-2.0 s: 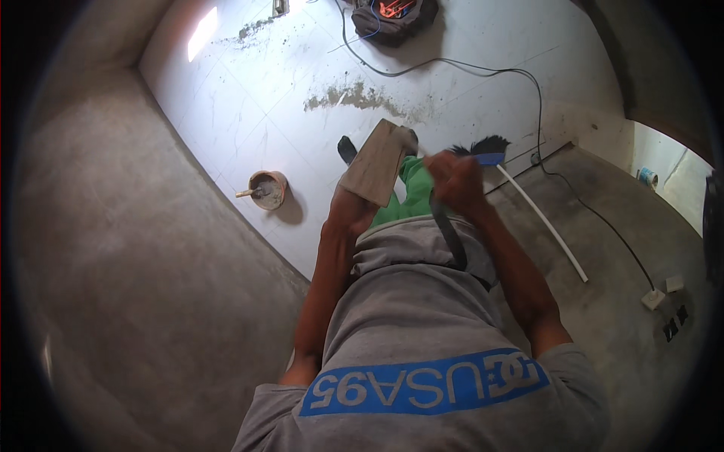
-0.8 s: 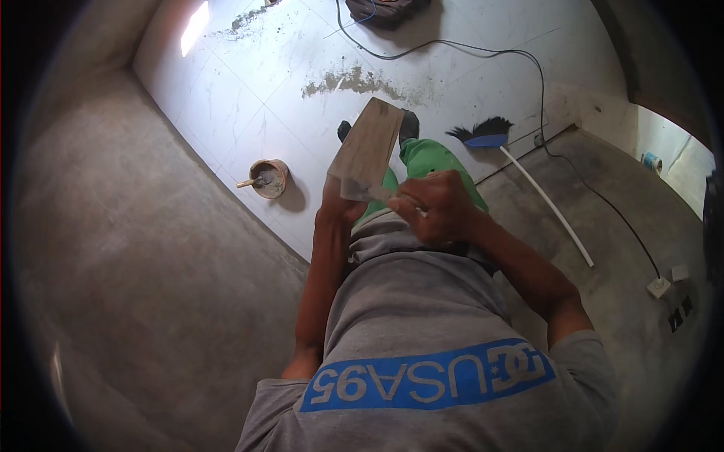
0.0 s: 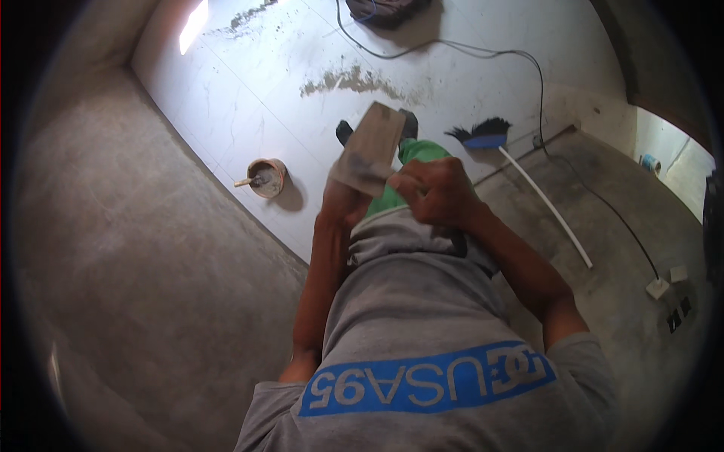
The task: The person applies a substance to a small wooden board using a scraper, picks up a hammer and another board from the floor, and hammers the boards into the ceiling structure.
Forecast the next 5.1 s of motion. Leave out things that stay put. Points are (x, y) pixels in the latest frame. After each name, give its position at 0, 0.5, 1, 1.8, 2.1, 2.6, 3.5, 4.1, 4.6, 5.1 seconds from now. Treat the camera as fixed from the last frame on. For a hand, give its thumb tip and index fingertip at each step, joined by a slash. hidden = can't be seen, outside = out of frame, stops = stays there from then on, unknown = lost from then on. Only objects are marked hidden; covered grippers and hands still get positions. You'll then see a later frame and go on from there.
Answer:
wooden hand float board: (369, 147) (379, 155) (384, 152) (385, 149) (375, 152) (371, 152) (363, 156) (369, 175) (368, 190) (368, 193)
metal scraper with wooden handle: (379, 173) (400, 149) (417, 118) (417, 143) (435, 101) (398, 188) (440, 99) (389, 100) (369, 116) (368, 121)
left hand: (360, 159)/(371, 146) (365, 164)/(376, 147) (384, 162)/(390, 150) (394, 172)/(395, 154) (384, 174)/(382, 157) (359, 171)/(373, 151) (344, 165)/(363, 153) (342, 164)/(375, 158) (367, 164)/(387, 169) (362, 174)/(385, 173)
right hand: (408, 167)/(409, 171) (411, 161)/(412, 165) (419, 159)/(421, 163) (418, 169)/(416, 165) (441, 138)/(442, 139) (423, 190)/(432, 193) (432, 126)/(436, 135) (392, 137)/(389, 138) (382, 155)/(378, 157) (375, 155)/(377, 157)

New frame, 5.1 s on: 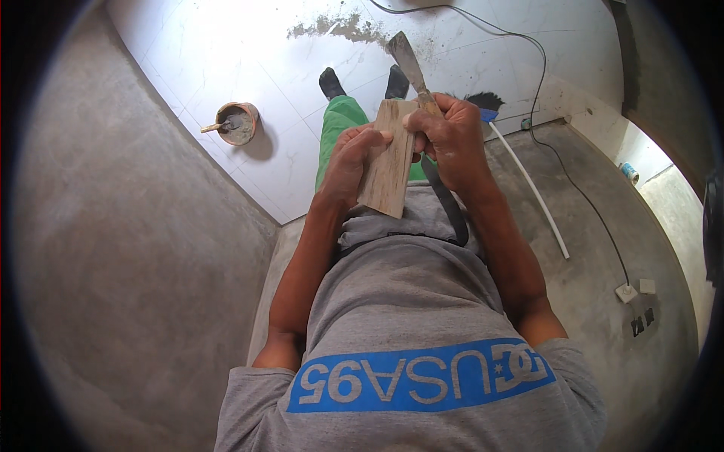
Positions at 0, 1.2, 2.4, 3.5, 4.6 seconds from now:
wooden hand float board: (388, 157) (315, 128) (308, 123) (291, 146) (246, 125)
metal scraper with wooden handle: (415, 76) (427, 118) (438, 113) (279, 87) (279, 87)
small teal sponge: hidden (446, 122) (426, 115) (273, 106) (273, 106)
left hand: (383, 133)/(403, 135) (315, 123)/(315, 131) (307, 114)/(315, 124) (286, 141)/(300, 143) (248, 114)/(254, 127)
right hand: (409, 116)/(409, 118) (424, 119)/(425, 123) (433, 115)/(439, 116) (303, 88)/(311, 82) outside

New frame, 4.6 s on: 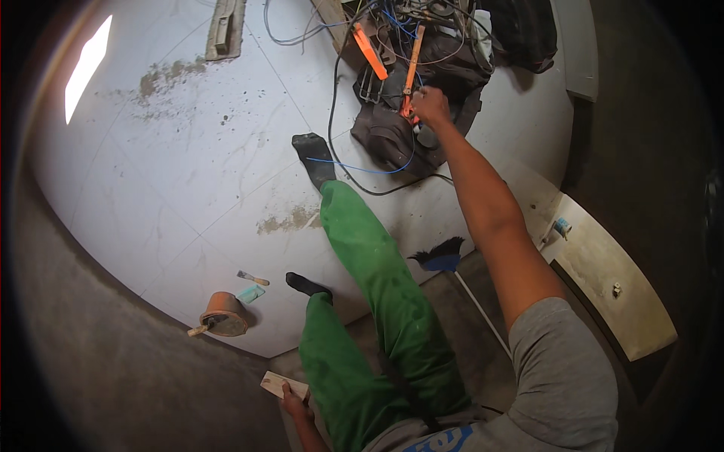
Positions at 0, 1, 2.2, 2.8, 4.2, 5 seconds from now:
wooden hand float board: (284, 386) (234, 374) hidden hidden hidden hidden
claw hammer with orange handle: (414, 59) (470, 105) hidden hidden hidden hidden
left hand: (284, 380)/(286, 379) (240, 378)/(240, 374) unknown
right hand: (418, 95)/(419, 98) (451, 119)/(451, 127) unknown

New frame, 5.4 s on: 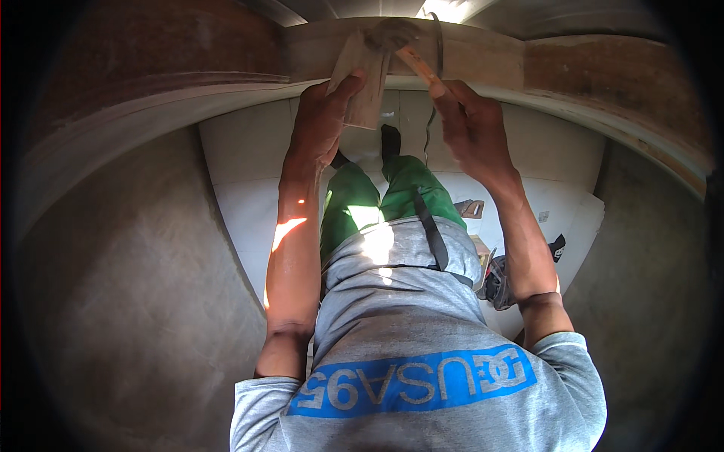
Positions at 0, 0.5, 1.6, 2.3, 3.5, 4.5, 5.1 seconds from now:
wooden hand float board: (361, 79) (364, 83) (361, 77) (363, 74) (438, 203) (426, 190) (375, 134)
claw hammer with orange handle: (416, 63) (408, 69) (405, 63) (406, 61) (496, 150) (481, 146) (467, 147)
left hand: (359, 75)/(366, 79) (364, 80)/(367, 77) (361, 73)/(366, 75) (362, 67)/(367, 72) (440, 171)/(440, 171) (399, 195)/(425, 185) (366, 180)/(367, 172)
right hand: (436, 91)/(439, 108) (422, 87)/(432, 99) (418, 83)/(428, 94) (419, 82)/(425, 91) (470, 180)/(462, 166) (462, 166)/(451, 159) (458, 165)/(454, 182)

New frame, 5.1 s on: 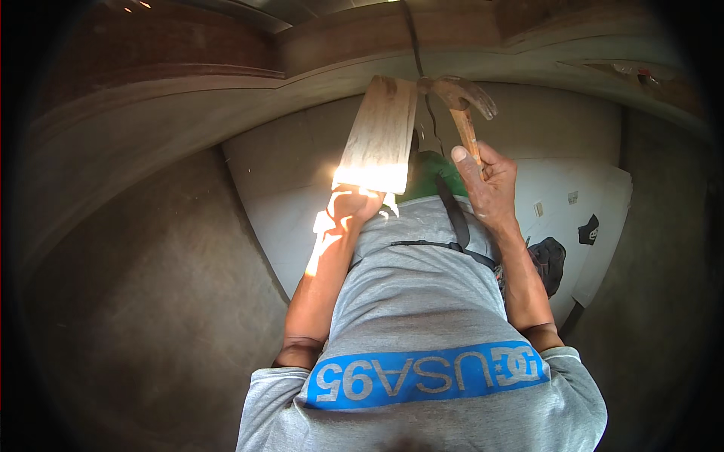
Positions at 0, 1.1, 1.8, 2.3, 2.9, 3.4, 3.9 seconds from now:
wooden hand float board: (379, 133) (296, 195) (310, 118) (356, 135) (400, 167) (429, 197) (367, 244)
claw hammer with orange handle: (465, 129) (473, 170) (383, 271) (467, 240) (499, 237) stops
left hand: (376, 182)/(377, 173) (305, 200)/(308, 205) (309, 110)/(308, 120) (356, 131)/(348, 132) (406, 162)/(393, 163) (424, 198)/(417, 191) (369, 249)/(374, 242)
right hand: (458, 150)/(459, 170) (463, 185)/(466, 184) (376, 273)/(368, 278) (451, 248)/(447, 251) (472, 236)/(462, 236) (401, 237)/(397, 236) (362, 249)/(361, 242)

